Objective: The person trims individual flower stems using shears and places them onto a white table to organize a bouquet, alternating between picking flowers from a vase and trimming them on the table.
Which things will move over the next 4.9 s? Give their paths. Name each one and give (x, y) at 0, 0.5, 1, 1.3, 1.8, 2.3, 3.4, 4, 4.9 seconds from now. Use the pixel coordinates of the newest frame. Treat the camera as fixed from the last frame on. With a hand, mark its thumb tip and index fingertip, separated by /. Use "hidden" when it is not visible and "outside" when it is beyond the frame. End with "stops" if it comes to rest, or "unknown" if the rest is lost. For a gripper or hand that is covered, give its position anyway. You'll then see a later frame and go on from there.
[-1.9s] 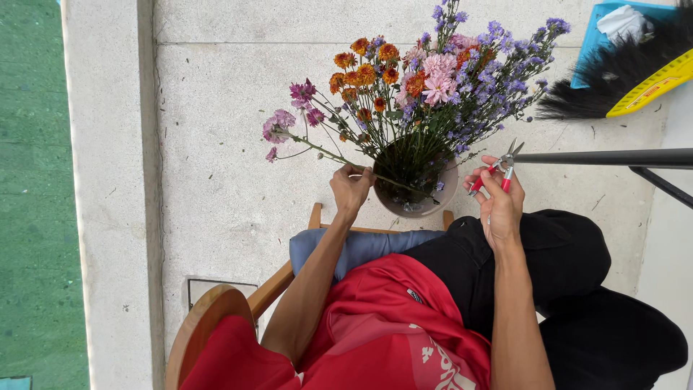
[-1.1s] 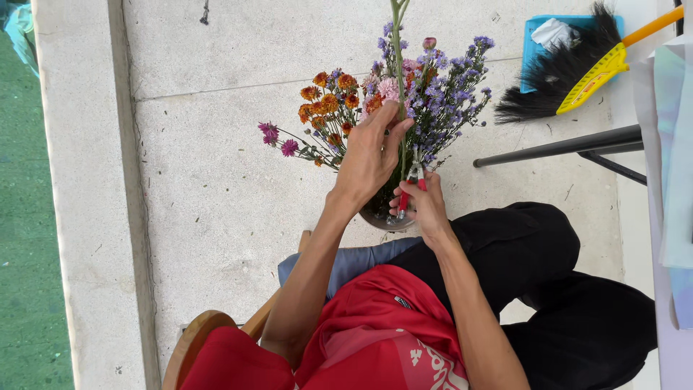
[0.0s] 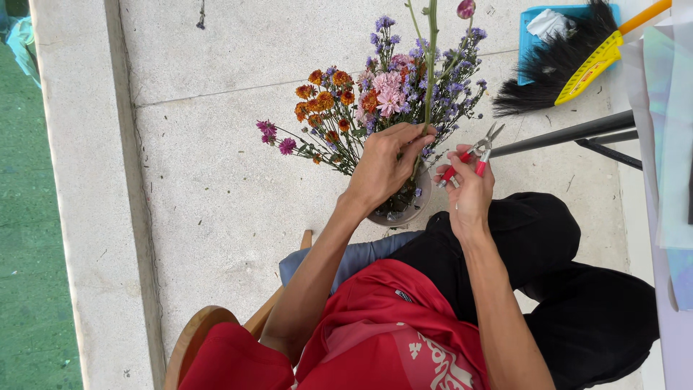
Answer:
red-handled pruning shears: (476, 155) (435, 177) (451, 190) (451, 188) (453, 190) (476, 174) outside outside outside
light pink flower stem: (431, 54) (428, 53) (424, 59) (428, 58) (429, 57) (412, 33) outside outside outside
left hand: (432, 137)/(439, 130) (425, 130)/(433, 125) (437, 120)/(448, 115) (441, 123)/(452, 116) (443, 126)/(453, 120) (438, 124)/(449, 117) outside outside outside
right hand: (451, 158)/(455, 151) (419, 183)/(421, 174) (455, 199)/(463, 187) (452, 195)/(459, 183) (460, 198)/(470, 198) (466, 188)/(473, 181) outside outside outside

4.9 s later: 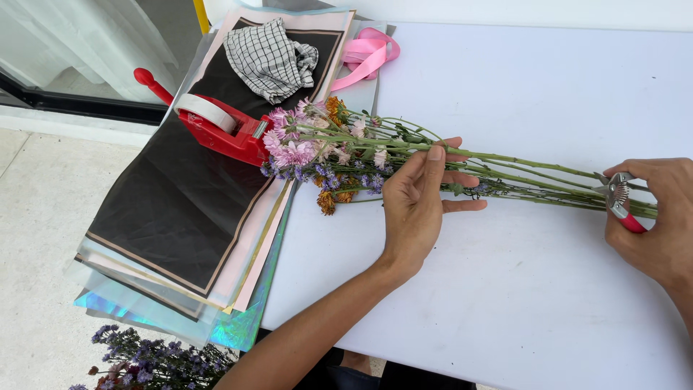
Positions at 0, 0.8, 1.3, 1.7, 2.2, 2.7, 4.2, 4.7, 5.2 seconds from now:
red-handled pruning shears: (619, 202) (595, 202) (602, 200) (604, 200) (607, 197) (604, 196) (603, 200) (430, 274) (279, 337)
light pink flower stem: (424, 148) (416, 146) (422, 156) (409, 156) (416, 167) (422, 178) (417, 199) (368, 207) hidden
left hand: (438, 150)/(464, 150) (424, 142)/(443, 153) (455, 170)/(457, 170) (441, 166)/(445, 166) (430, 161)/(445, 169) (425, 176)/(433, 179) (428, 227)/(439, 226) (389, 300)/(383, 288) outside
right hand: (627, 211)/(608, 177) (616, 218)/(587, 179) (620, 206)/(591, 180) (618, 217)/(593, 180) (602, 191)/(596, 177) (614, 206)/(599, 176) (618, 207)/(600, 180) unknown

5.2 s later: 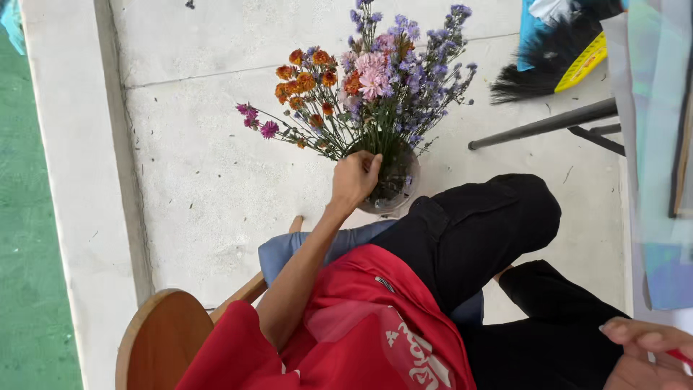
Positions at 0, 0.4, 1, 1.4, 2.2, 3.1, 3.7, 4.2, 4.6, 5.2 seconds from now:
red-handled pruning shears: (578, 288) (469, 166) (412, 143) (423, 149) (370, 173) (417, 132) (425, 127) (387, 162) (428, 154) (419, 174)
magenta flower stem: (309, 141) (309, 141) (297, 154) (265, 139) (325, 77) (394, 56) (349, 41) (352, 44) (355, 50) (346, 46)
left hand: (380, 159)/(378, 167) (335, 165)/(327, 162) (332, 168)/(327, 168) (309, 154)/(305, 150) (334, 118)/(340, 109) (378, 120)/(369, 99) (374, 107)/(378, 91) (371, 109)/(375, 91) (373, 111)/(377, 93) (372, 99)/(375, 77)

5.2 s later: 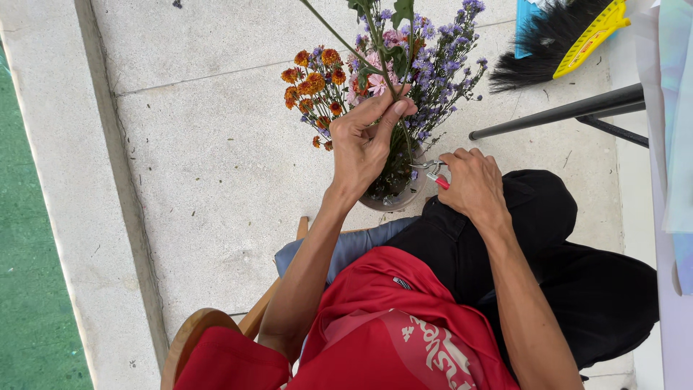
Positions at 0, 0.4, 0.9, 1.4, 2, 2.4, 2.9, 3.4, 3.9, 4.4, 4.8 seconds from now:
red-handled pruning shears: (435, 172) (436, 171) (437, 175) (445, 174) (420, 167) (489, 184) outside outside outside outside outside
magenta flower stem: (381, 56) (380, 56) (383, 53) (378, 51) (385, 25) outside outside outside outside outside outside
left hand: (398, 105)/(403, 83) (399, 105)/(403, 82) (402, 104)/(405, 83) (397, 106)/(400, 85) (407, 108)/(413, 87) (476, 114)/(490, 87) outside outside outside outside outside
right hand: (441, 180)/(441, 162) (443, 178)/(443, 165) (448, 179)/(449, 177) (442, 184)/(455, 177) (401, 181)/(404, 173) (467, 180)/(475, 162) outside outside outside outside outside

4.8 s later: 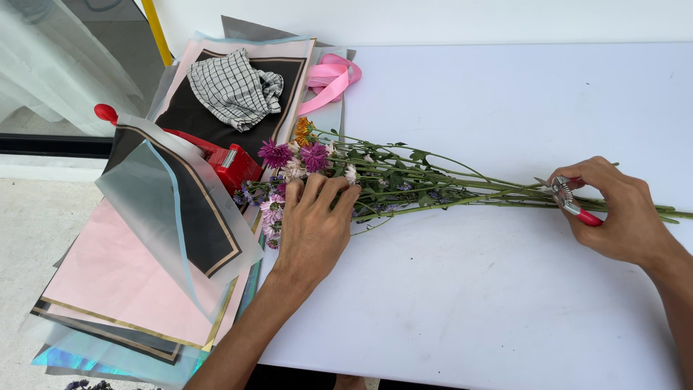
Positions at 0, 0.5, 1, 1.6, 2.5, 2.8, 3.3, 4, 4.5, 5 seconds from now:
red-handled pruning shears: (566, 196) (584, 187) (489, 333) outside outside outside outside stops
magenta flower stem: (412, 166) (408, 166) (377, 189) hidden hidden hidden hidden hidden hidden hidden
left hand: (338, 195)/(355, 190) (341, 210)/(335, 179) unknown
right hand: (578, 212)/(552, 184) (576, 189)/(571, 174) (451, 338)/(451, 278) outside outside outside outside outside outside outside

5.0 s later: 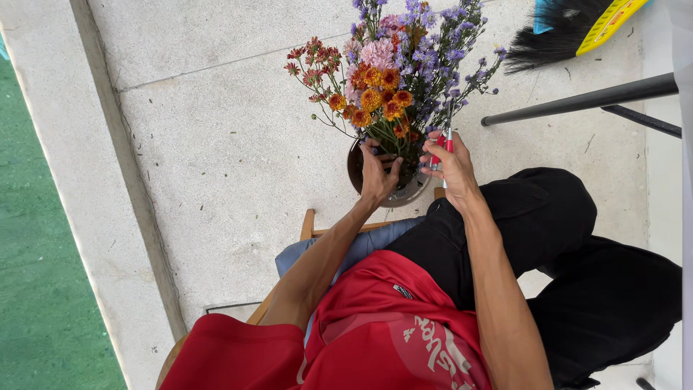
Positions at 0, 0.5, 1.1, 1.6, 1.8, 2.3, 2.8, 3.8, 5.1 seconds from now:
red-handled pruning shears: (443, 144) (443, 146) (452, 138) (426, 155) (418, 157) (425, 155) (442, 126) (410, 170) (468, 178)
orange flower stem: (377, 108) (377, 113) (329, 100) (306, 53) (314, 50) (321, 48) (336, 43) (407, 25) (375, 46)
left hand: (401, 157)/(381, 142) (407, 156)/(397, 152) (379, 139)/(383, 138) (382, 101)/(386, 94) (387, 103)/(389, 96) (384, 103)/(389, 97) (409, 106)/(403, 91) (424, 111)/(434, 84) (405, 101)/(419, 73)
right hand: (426, 140)/(430, 135) (426, 142)/(429, 136) (435, 139)/(442, 131) (410, 152)/(417, 151) (406, 158)/(410, 157) (409, 153)/(410, 151) (413, 135)/(420, 115) (402, 166)/(403, 157) (474, 191)/(476, 168)

